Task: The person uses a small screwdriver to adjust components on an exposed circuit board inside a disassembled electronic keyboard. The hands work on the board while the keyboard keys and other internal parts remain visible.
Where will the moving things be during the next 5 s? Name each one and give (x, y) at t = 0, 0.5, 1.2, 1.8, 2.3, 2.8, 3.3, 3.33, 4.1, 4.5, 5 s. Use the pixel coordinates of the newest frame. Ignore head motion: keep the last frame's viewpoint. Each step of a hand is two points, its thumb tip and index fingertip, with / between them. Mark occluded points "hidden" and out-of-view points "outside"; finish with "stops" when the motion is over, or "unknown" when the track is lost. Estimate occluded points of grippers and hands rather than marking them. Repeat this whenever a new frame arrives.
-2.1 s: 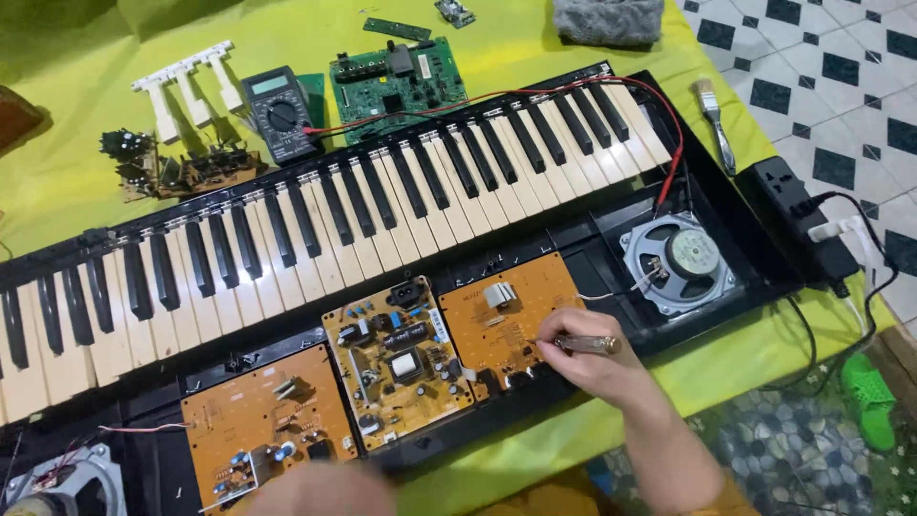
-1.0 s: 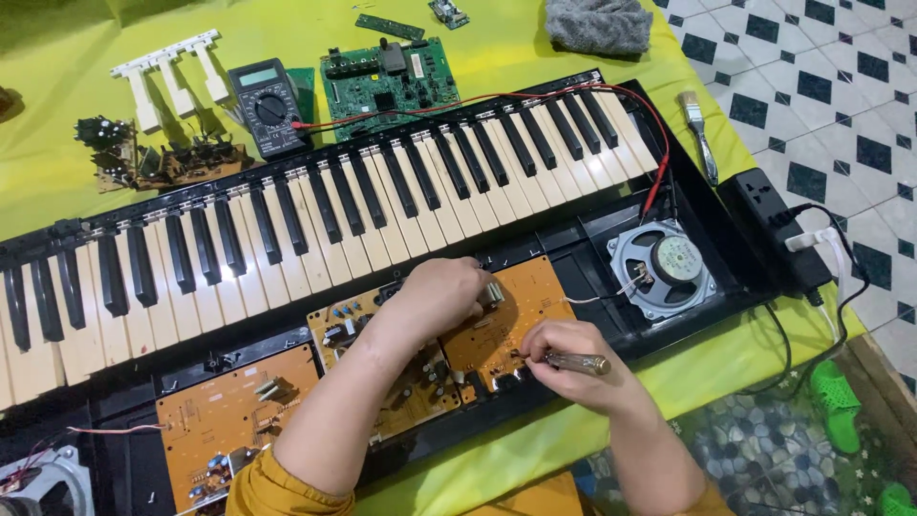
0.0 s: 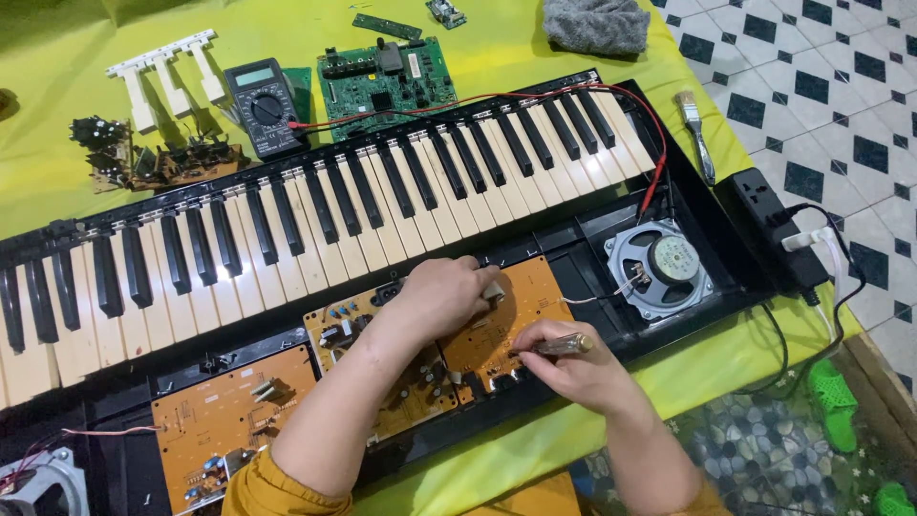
small screwdriver with clear handle: (555, 347) (554, 354) (543, 371) (546, 368) (547, 369) (544, 368) (546, 372) stops
left hand: (487, 302)/(494, 274) (469, 311)/(472, 282) stops
right hand: (520, 353)/(515, 350) (522, 357)/(517, 359) (516, 368)/(512, 375) (516, 367)/(513, 370) (514, 364)/(510, 368) (515, 364)/(512, 369) (509, 366)/(509, 367) (510, 367)/(510, 368) (507, 369)/(508, 375) stops

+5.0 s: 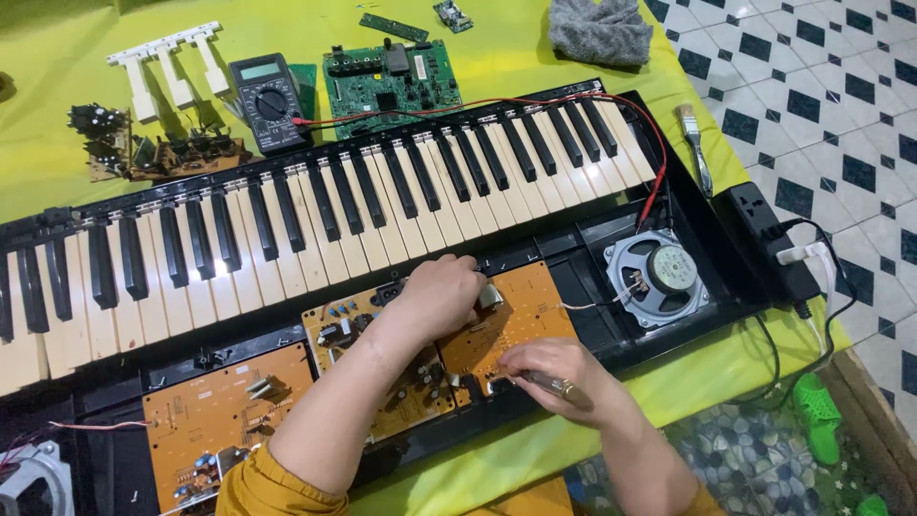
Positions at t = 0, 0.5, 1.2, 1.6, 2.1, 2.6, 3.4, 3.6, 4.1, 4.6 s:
small screwdriver with clear handle: (543, 381) (545, 379) (540, 379) (536, 385) (537, 382) (541, 386) (526, 379) (521, 379) (530, 376) (528, 366)

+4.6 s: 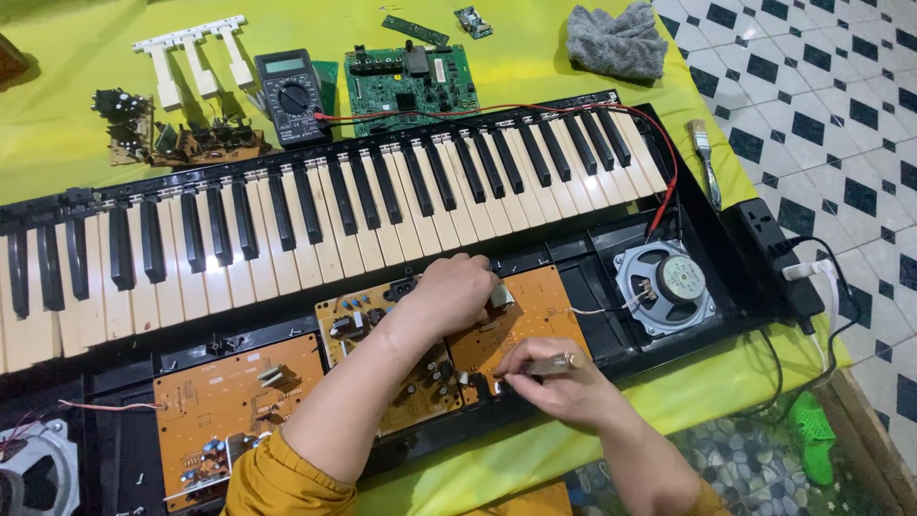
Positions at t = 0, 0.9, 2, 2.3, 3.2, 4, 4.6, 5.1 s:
small screwdriver with clear handle: (539, 367) (532, 372) (532, 389) (532, 393) (531, 375) (536, 367) stops

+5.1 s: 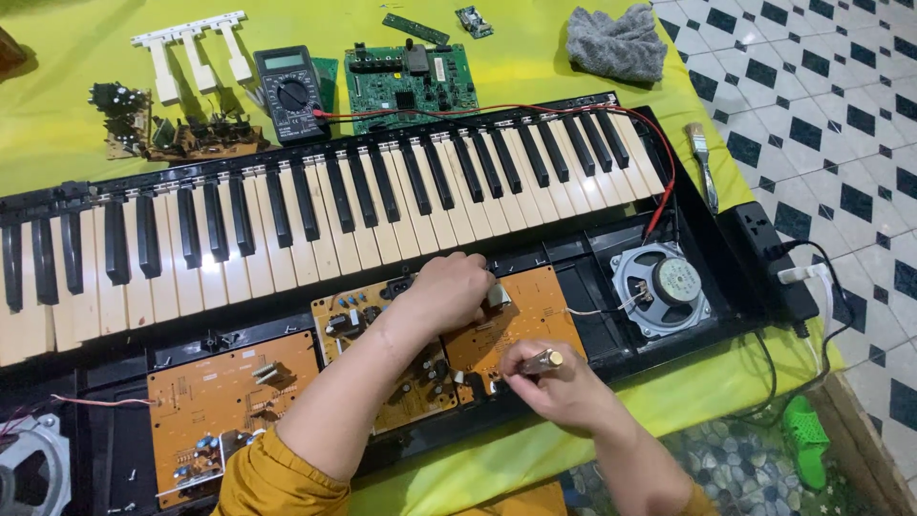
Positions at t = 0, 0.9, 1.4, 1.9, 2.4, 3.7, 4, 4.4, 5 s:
small screwdriver with clear handle: (533, 364) (545, 370) (618, 361) (610, 355) (604, 362) (599, 321) stops
right hand: (509, 374)/(508, 372) (513, 377)/(517, 374) (564, 347)/(574, 353) (566, 341)/(575, 348) (561, 340)/(566, 349) (561, 315)/(566, 313) stops

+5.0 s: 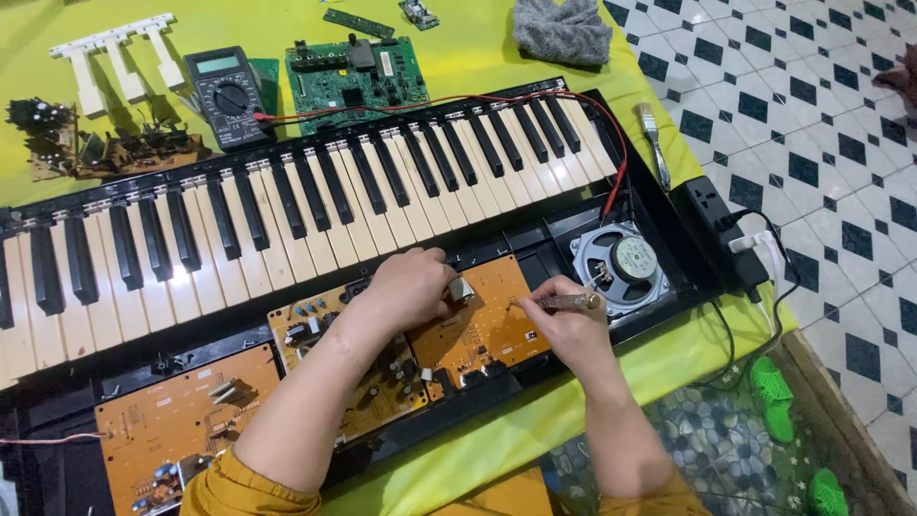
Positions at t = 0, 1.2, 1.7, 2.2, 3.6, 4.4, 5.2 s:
small screwdriver with clear handle: (562, 302) (564, 301) (561, 302) (563, 298) (560, 320) (538, 242) (535, 251)
right hand: (525, 299)/(530, 299) (526, 297)/(528, 295) (524, 296)/(528, 294) (522, 300)/(525, 295) (528, 306)/(524, 312) (514, 264)/(516, 260) (510, 267)/(512, 264)

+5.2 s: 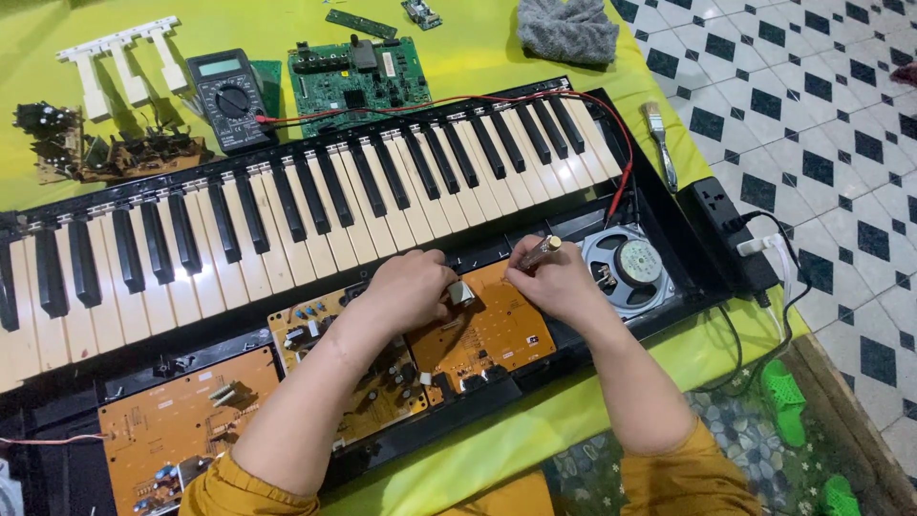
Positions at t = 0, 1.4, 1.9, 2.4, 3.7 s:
small screwdriver with clear handle: (536, 255) (519, 253) (517, 255) (517, 254) (509, 275)
left hand: (442, 317)/(444, 288) (443, 316)/(443, 285) (443, 315)/(442, 286) (480, 321)/(463, 282) (445, 296)/(448, 287)
right hand: (511, 271)/(513, 268) (489, 274)/(490, 270) (485, 278)/(491, 274) (487, 273)/(493, 268) (480, 293)/(476, 289)

